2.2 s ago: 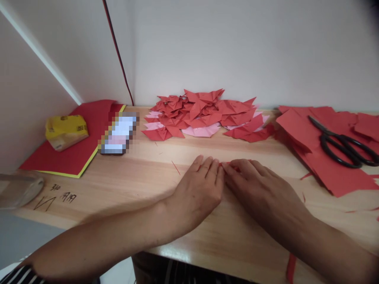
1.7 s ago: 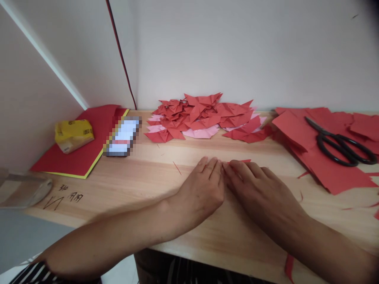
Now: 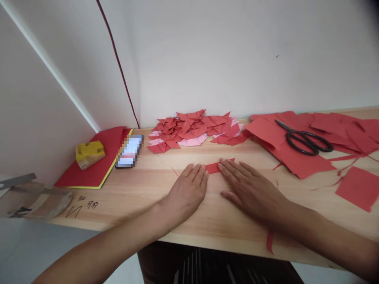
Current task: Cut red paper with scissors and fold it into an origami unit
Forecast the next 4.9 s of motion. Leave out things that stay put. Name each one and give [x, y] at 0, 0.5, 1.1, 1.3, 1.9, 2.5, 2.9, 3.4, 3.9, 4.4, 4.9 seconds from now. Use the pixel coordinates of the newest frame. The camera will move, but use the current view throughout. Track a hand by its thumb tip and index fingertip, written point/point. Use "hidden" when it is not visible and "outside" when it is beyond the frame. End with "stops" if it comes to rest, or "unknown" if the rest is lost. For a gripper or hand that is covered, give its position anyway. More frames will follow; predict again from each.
left hand: [200, 184]/[206, 173] [221, 193]/[219, 172] [213, 186]/[219, 172] [213, 185]/[218, 172] [210, 182]/[216, 172] [211, 181]/[218, 173] stops

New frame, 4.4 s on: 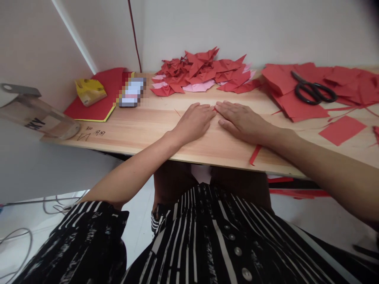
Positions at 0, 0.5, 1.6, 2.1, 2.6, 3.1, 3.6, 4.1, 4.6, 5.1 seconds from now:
left hand: [208, 121]/[218, 117] [208, 121]/[218, 116] [207, 122]/[216, 114] [207, 121]/[216, 114] [210, 119]/[212, 117] [210, 115]/[214, 111] [209, 115]/[213, 110] [207, 114]/[210, 112] [210, 110]/[208, 104] [210, 113]/[211, 100]
right hand: [220, 122]/[215, 107] [219, 122]/[213, 107] [218, 123]/[214, 109] [217, 122]/[213, 108] [216, 123]/[214, 109] [218, 120]/[213, 105] [214, 119]/[213, 106] [214, 120]/[214, 105] [217, 115]/[214, 104] [221, 109]/[221, 107]

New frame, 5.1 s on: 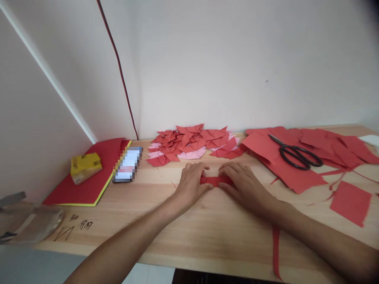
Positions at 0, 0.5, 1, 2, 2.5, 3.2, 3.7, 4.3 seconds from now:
folded red paper strip: [214, 181] [212, 172] stops
left hand: [211, 186]/[210, 171] [208, 175]/[201, 157] [213, 181]/[209, 173] [212, 179]/[217, 181] [217, 180]/[202, 155] [216, 175]/[220, 175] [212, 177]/[213, 169] [214, 179]/[211, 167]
right hand: [222, 183]/[221, 179] [226, 176]/[229, 178] [222, 179]/[226, 182] [227, 178]/[225, 179] [227, 176]/[227, 178] [229, 180]/[229, 182] [226, 176]/[221, 169] [223, 179]/[220, 178]

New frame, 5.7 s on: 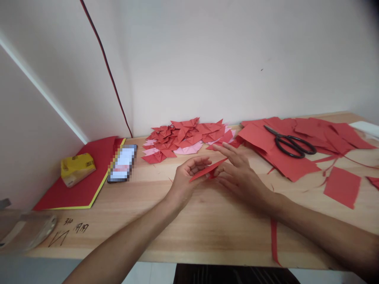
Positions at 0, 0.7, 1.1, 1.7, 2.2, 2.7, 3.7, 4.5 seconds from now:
folded red paper strip: [209, 169] [208, 172] [209, 173] [213, 174] [211, 175] [214, 176] [212, 177] [226, 194]
left hand: [212, 175]/[207, 159] [203, 176]/[217, 171] [210, 177]/[216, 173] [212, 181]/[214, 183] [211, 183]/[207, 189] [209, 189]/[211, 187] [211, 179]/[212, 180] [213, 184]/[211, 186]

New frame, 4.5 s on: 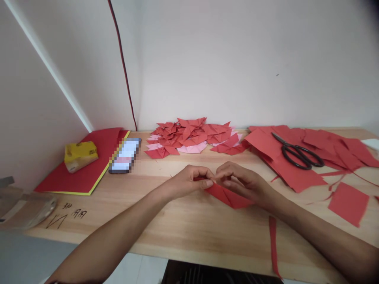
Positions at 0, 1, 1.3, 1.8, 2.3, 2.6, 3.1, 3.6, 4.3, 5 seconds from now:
folded red paper strip: [228, 196] [214, 172] [214, 173] [212, 174] [210, 174] [209, 173] [211, 175] [208, 174] [208, 174] [217, 173]
left hand: [216, 184]/[213, 187] [216, 173]/[214, 169] [213, 173]/[211, 177] [211, 178]/[210, 180] [205, 176]/[206, 180] [205, 175]/[205, 179] [205, 176]/[204, 178] [204, 175]/[203, 178] [200, 176]/[200, 179] [202, 179]/[207, 178]
right hand: [225, 183]/[217, 182] [222, 171]/[222, 176] [219, 174]/[220, 180] [216, 176]/[217, 180] [216, 173]/[219, 178] [215, 174]/[219, 177] [220, 175]/[215, 175] [214, 174]/[215, 176] [215, 175]/[216, 175] [219, 173]/[216, 174]

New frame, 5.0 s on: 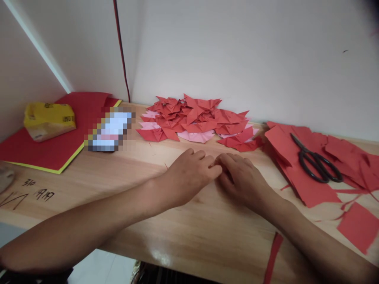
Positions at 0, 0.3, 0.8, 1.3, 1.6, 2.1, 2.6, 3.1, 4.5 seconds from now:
folded red paper strip: [221, 171] [216, 171] [216, 170] [218, 169] [217, 167] [217, 170] [213, 168] [217, 174] [210, 154]
left hand: [202, 175]/[208, 175] [201, 178]/[202, 184] [202, 179]/[204, 181] [201, 181]/[203, 182] [201, 181]/[203, 183] [200, 182]/[203, 184] [202, 168]/[203, 170] [215, 170]/[210, 180] [215, 156]/[215, 156]
right hand: [223, 171]/[220, 172] [224, 170]/[222, 172] [223, 169]/[218, 167] [223, 171]/[218, 168] [219, 169]/[218, 168] [221, 169]/[218, 169] [223, 172]/[223, 174] [226, 168]/[227, 172] [218, 168]/[213, 162]

